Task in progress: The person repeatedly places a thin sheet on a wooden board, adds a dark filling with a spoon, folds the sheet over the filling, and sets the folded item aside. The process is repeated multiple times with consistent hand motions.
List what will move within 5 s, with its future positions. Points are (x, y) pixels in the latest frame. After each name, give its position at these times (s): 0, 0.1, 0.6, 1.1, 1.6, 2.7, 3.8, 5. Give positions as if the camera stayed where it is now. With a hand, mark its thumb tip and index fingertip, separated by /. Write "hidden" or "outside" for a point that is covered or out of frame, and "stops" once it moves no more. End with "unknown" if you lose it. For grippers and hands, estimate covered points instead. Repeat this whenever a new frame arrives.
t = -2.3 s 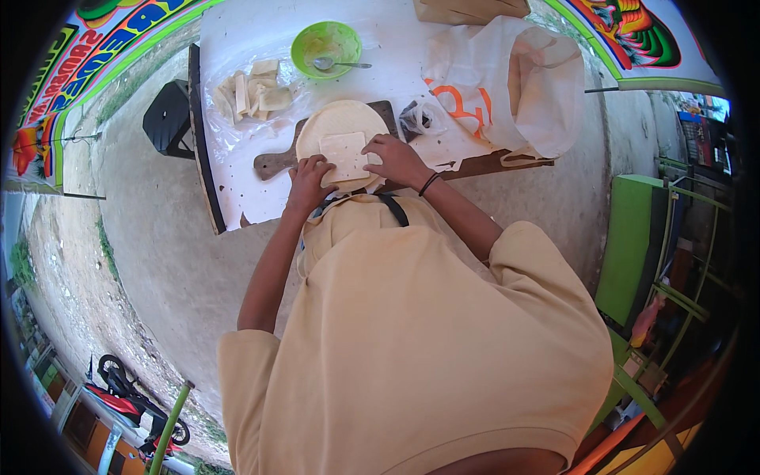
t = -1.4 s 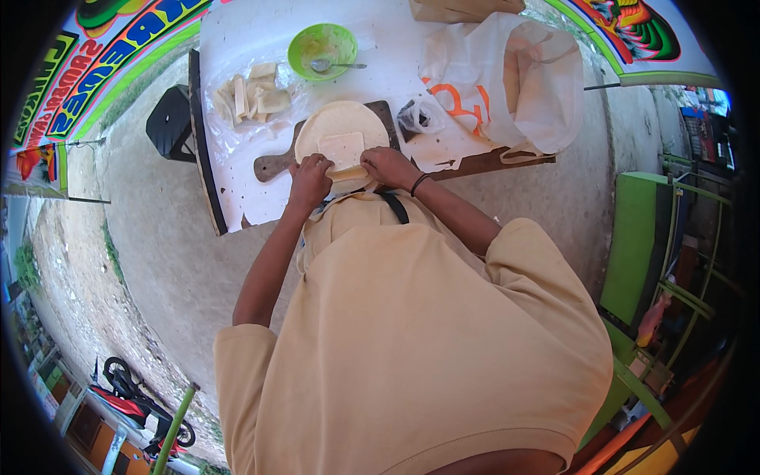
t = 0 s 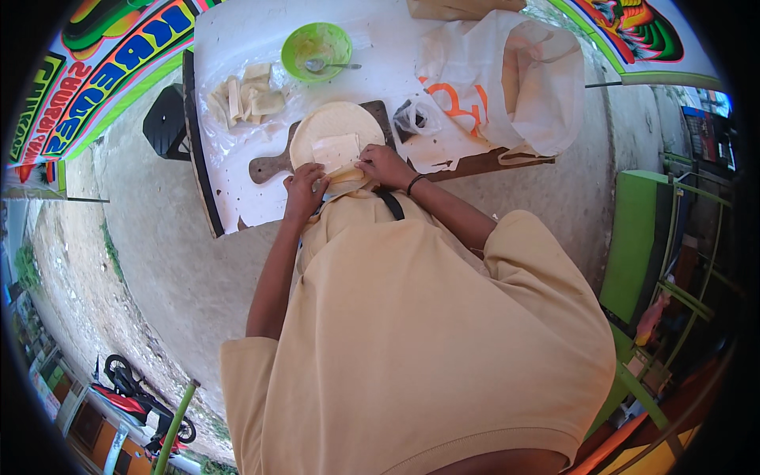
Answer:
left hand: (328, 178)/(322, 173) (323, 167)/(318, 166) (324, 183)/(321, 173) (325, 181)/(320, 179) (325, 177)/(318, 177) (327, 185)/(331, 175) (323, 166)/(318, 154) (326, 168)/(326, 162)

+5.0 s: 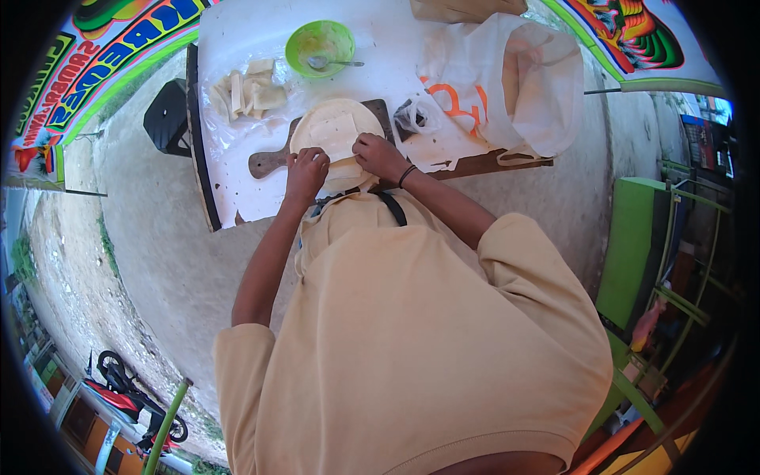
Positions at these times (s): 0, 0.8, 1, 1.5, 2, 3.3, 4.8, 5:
right hand: (355, 157)/(358, 152) (414, 114)/(415, 114) (411, 115)/(412, 115) (421, 111)/(421, 111) (344, 142)/(346, 141) (339, 157)/(335, 153) (396, 66)/(402, 62) (419, 112)/(422, 112)

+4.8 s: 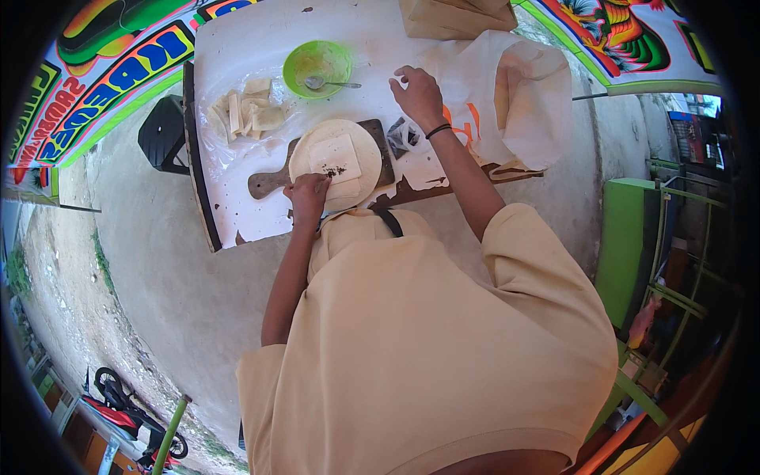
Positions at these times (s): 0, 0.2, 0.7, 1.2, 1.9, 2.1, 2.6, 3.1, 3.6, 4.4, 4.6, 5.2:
metal spoon: (328, 83) (328, 83) (328, 83) (328, 83) (327, 82) (328, 79) (329, 77) (350, 123) (370, 171) (359, 187) (362, 182) (335, 71)
right hand: (393, 87)/(399, 83) (414, 132)/(417, 131) (413, 131)/(413, 132) (342, 169)/(340, 168) (347, 81)/(348, 83) (348, 74)/(347, 79) (347, 73)/(346, 75) (388, 120)/(380, 121) (394, 177)/(390, 172) (380, 195)/(376, 188) (381, 193)/(378, 185) (350, 72)/(347, 70)

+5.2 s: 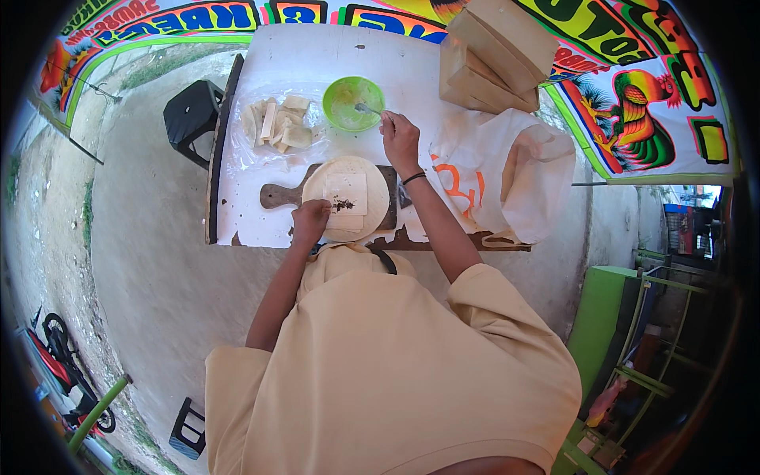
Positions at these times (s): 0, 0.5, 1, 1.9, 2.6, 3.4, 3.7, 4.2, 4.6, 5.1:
metal spoon: (373, 112) (364, 114) (383, 152) (367, 211) (368, 214) (371, 112) (361, 120) stops
right hand: (384, 117)/(382, 114) (374, 106)/(376, 112) (419, 148)/(408, 155) (385, 218)/(383, 214) (380, 230)/(378, 224) (394, 117)/(386, 122) (383, 150)/(382, 152) (363, 221)/(361, 213) (363, 218)/(363, 213) (360, 213)/(359, 206)

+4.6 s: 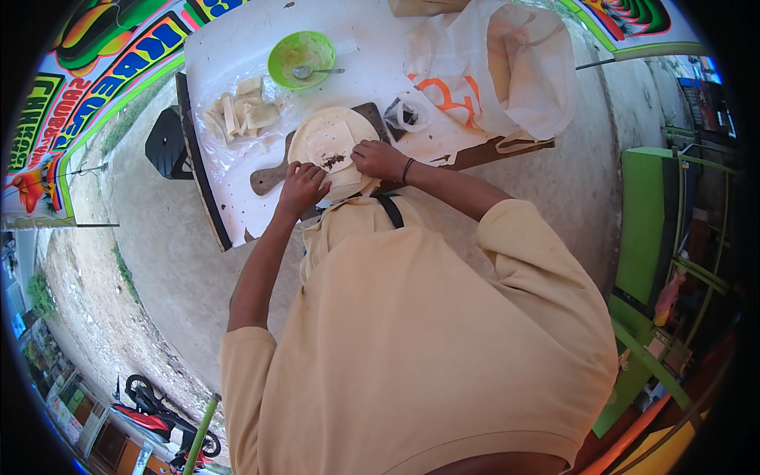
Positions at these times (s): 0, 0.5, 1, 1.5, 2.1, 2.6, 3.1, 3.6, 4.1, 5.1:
left hand: (324, 181)/(322, 176) (321, 176)/(321, 168) (321, 160)/(319, 157) (321, 173)/(324, 158) (324, 178)/(323, 160) (327, 178)/(324, 159) (328, 176)/(324, 159) (336, 177)/(331, 156) (339, 178)/(333, 160) (346, 190)/(335, 165)
right hand: (362, 165)/(360, 160) (357, 161)/(353, 155) (351, 147)/(353, 145) (350, 163)/(336, 153) (349, 177)/(341, 154) (348, 177)/(345, 153) (353, 165)/(349, 149) (348, 167)/(344, 149) (329, 67)/(334, 68) (326, 57)/(325, 60)

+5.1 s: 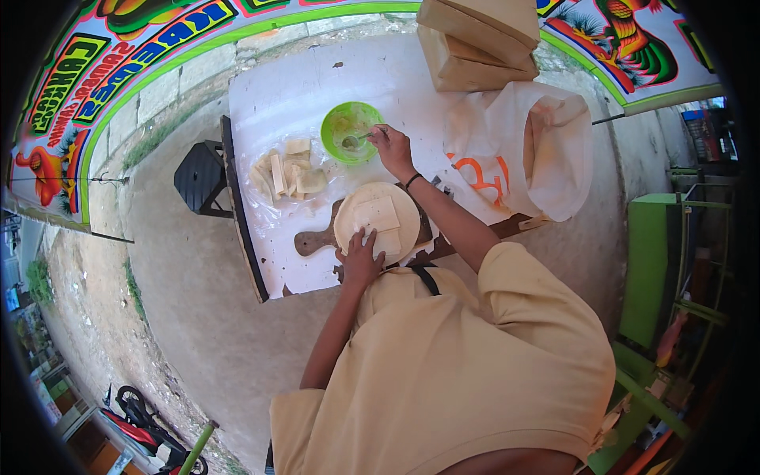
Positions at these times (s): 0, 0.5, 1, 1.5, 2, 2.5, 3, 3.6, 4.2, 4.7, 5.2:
metal spoon: (362, 138) (396, 197) (383, 207) (390, 211) (383, 139) (364, 138) (392, 151) (385, 204) (383, 209) (390, 228) (393, 228)
left hand: (383, 257)/(373, 232) (381, 256)/(371, 229) (378, 232)/(357, 211) (379, 233)/(356, 211) (377, 237)/(358, 212) (378, 236)/(359, 212) (377, 238)/(358, 212) (375, 239)/(355, 211) (373, 239)/(356, 210) (359, 229)/(353, 213) unknown
right hand: (375, 130)/(373, 131) (412, 191)/(406, 189) (394, 208)/(391, 202) (399, 220)/(393, 213) (392, 136)/(389, 133) (374, 126)/(373, 127) (426, 137)/(417, 137) (392, 204)/(389, 199) (387, 208)/(384, 203) (397, 229)/(394, 225) (402, 237)/(398, 230)

